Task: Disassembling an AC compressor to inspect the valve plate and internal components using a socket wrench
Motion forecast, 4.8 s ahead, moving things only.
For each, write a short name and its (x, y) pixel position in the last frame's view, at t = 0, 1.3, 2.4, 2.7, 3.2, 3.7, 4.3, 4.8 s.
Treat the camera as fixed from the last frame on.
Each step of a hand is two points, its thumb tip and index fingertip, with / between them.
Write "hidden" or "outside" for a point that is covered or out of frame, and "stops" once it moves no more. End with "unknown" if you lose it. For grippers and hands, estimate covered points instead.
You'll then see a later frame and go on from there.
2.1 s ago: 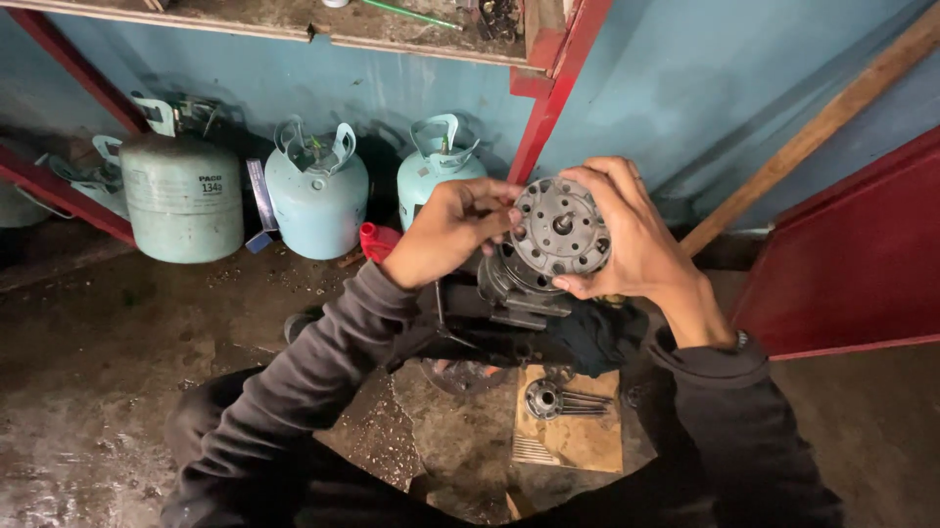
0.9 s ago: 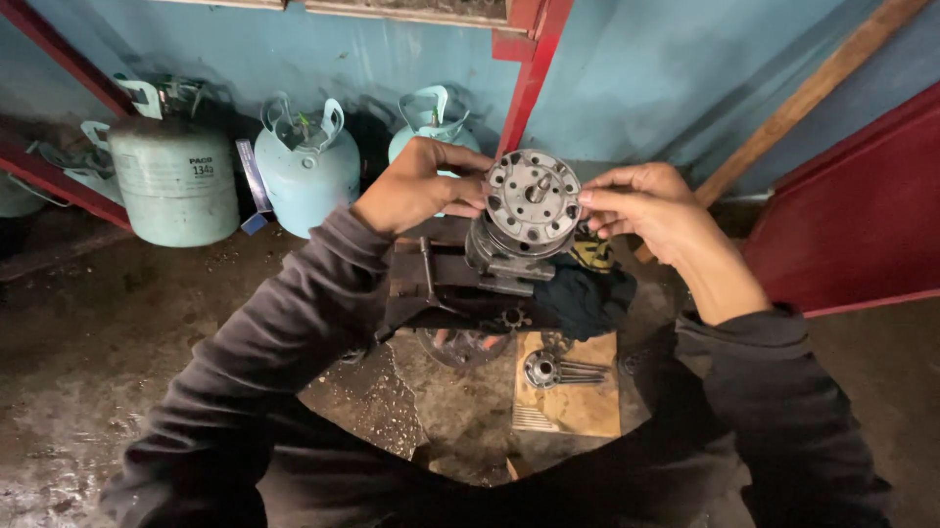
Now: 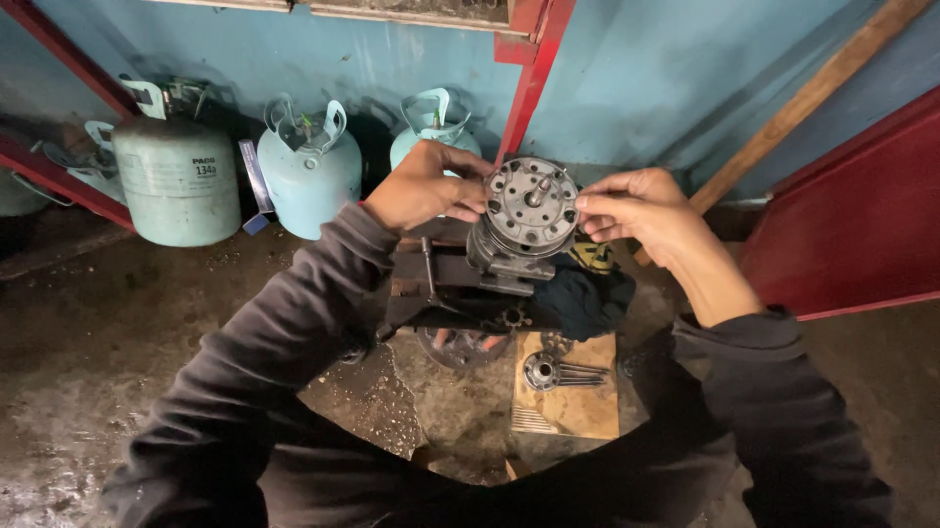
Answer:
left hand: (486, 195)/(494, 174) (489, 201)/(493, 179) (489, 187)/(488, 183) (490, 188)/(487, 188) (492, 193)/(488, 193) stops

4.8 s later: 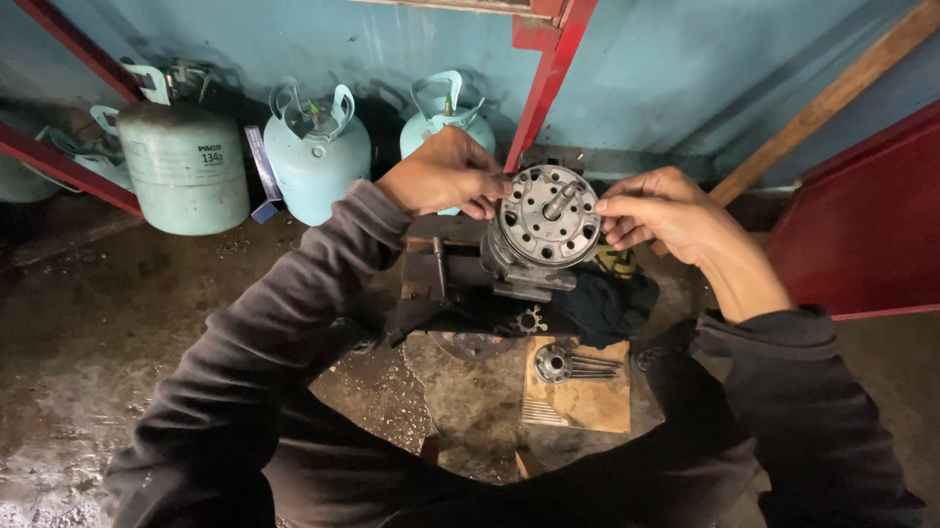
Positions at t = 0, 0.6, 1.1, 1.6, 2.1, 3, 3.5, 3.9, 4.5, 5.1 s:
left hand: (510, 190)/(503, 193) (511, 192)/(505, 194) (508, 194)/(504, 187) (503, 195)/(505, 184) (499, 194)/(505, 186) (497, 198)/(507, 188) (493, 211)/(511, 202) (499, 232)/(507, 218) (519, 259)/(526, 198) (525, 264)/(525, 194)
right hand: (602, 208)/(601, 210) (600, 209)/(598, 210) (600, 209)/(598, 211) (598, 209)/(598, 210) (593, 212)/(599, 210) (596, 215)/(601, 210) (596, 225)/(597, 213) (579, 254)/(586, 231) (560, 264)/(554, 227) (553, 301)/(546, 281)

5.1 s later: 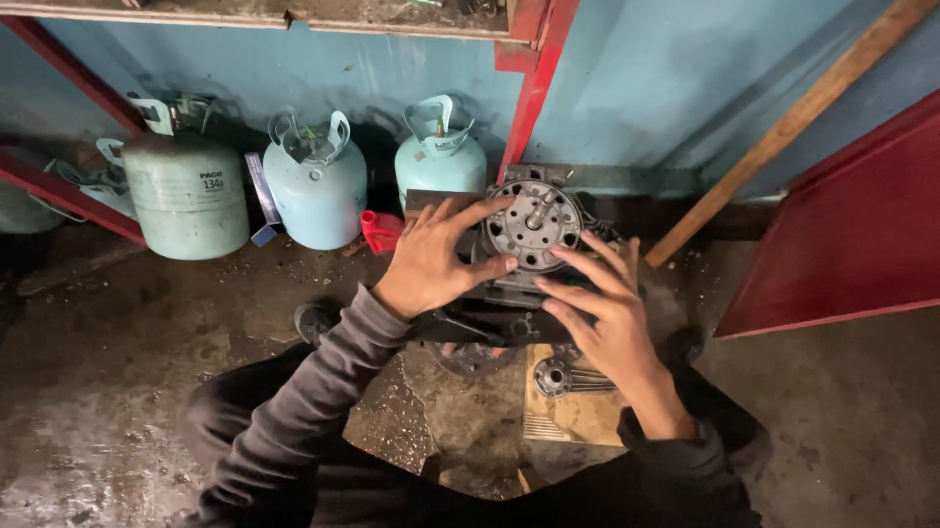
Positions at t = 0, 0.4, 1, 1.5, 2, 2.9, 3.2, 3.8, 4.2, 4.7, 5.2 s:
small star-shaped metal reed valve: (520, 329) (520, 329) (520, 329) (520, 329) (522, 328) (616, 346) (540, 361) (532, 363) hidden hidden hidden
dark cleaning rag: (592, 311) (592, 311) (592, 311) (592, 311) (592, 311) (592, 311) (592, 311) (601, 337) (566, 346) (549, 352) (549, 351)
left hand: (512, 267)/(511, 200) (508, 264)/(498, 206) (481, 313)/(488, 311) (525, 365)/(521, 370) (488, 378)/(483, 370) (596, 370)/(592, 325) (517, 358)/(548, 368) (492, 350)/(543, 355) (505, 350)/(558, 320) (481, 352)/(529, 346) (500, 363)/(539, 350)
right hand: (542, 303)/(534, 283) (537, 312)/(531, 280) (654, 303)/(645, 325) (669, 336)/(648, 348) (515, 353)/(521, 335) (613, 361)/(613, 356) (588, 364)/(583, 365) (658, 382)/(655, 359) (558, 391)/(565, 375) (514, 408)/(515, 385) (521, 381)/(533, 371)

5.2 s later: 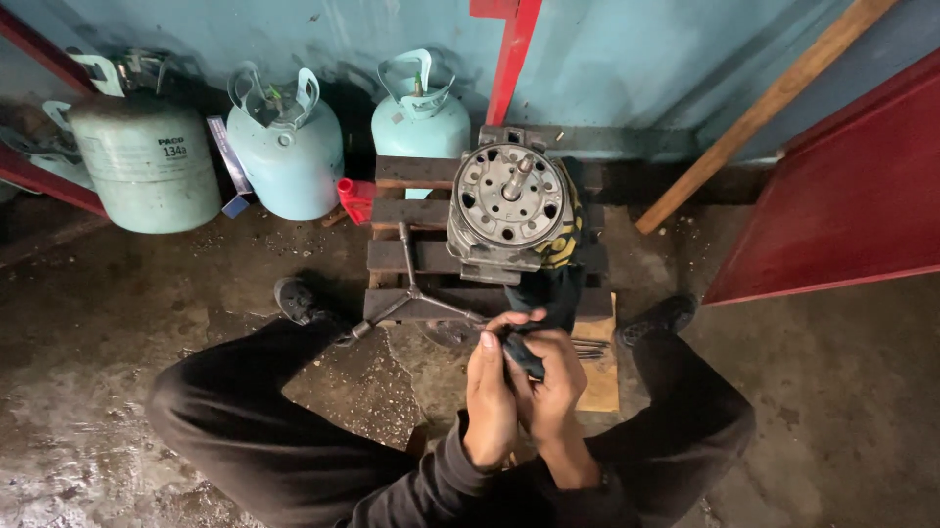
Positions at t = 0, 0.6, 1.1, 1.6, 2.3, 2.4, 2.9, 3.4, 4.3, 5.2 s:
dark cleaning rag: (536, 323) (528, 313) (526, 305) (524, 320) (509, 320) (495, 329) (502, 320) stops
left hand: (487, 335)/(526, 321) (467, 318)/(504, 288) (472, 320)/(504, 288) (463, 320)/(503, 292) (461, 323)/(499, 309) (455, 323)/(490, 297) (445, 320)/(477, 306) (436, 317)/(465, 291) (441, 305)/(473, 301) (429, 310)/(458, 297)
right hand: (509, 352)/(521, 342) (507, 373)/(498, 336) (516, 356)/(518, 327) (505, 362)/(495, 337) (497, 343)/(503, 330) (487, 356)/(489, 336) (483, 381)/(472, 355) (480, 373)/(461, 341) (489, 375)/(465, 345) (480, 375)/(459, 353)

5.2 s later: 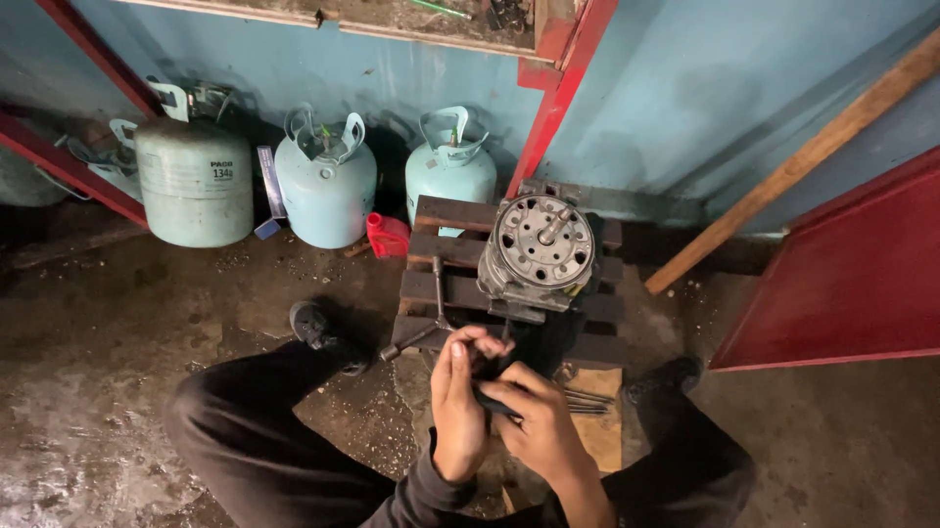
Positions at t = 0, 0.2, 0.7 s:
left hand: (458, 345)/(486, 335) (441, 341)/(467, 325) (464, 354)/(485, 336)
right hand: (498, 414)/(480, 390) (495, 401)/(490, 375) (511, 376)/(503, 358)

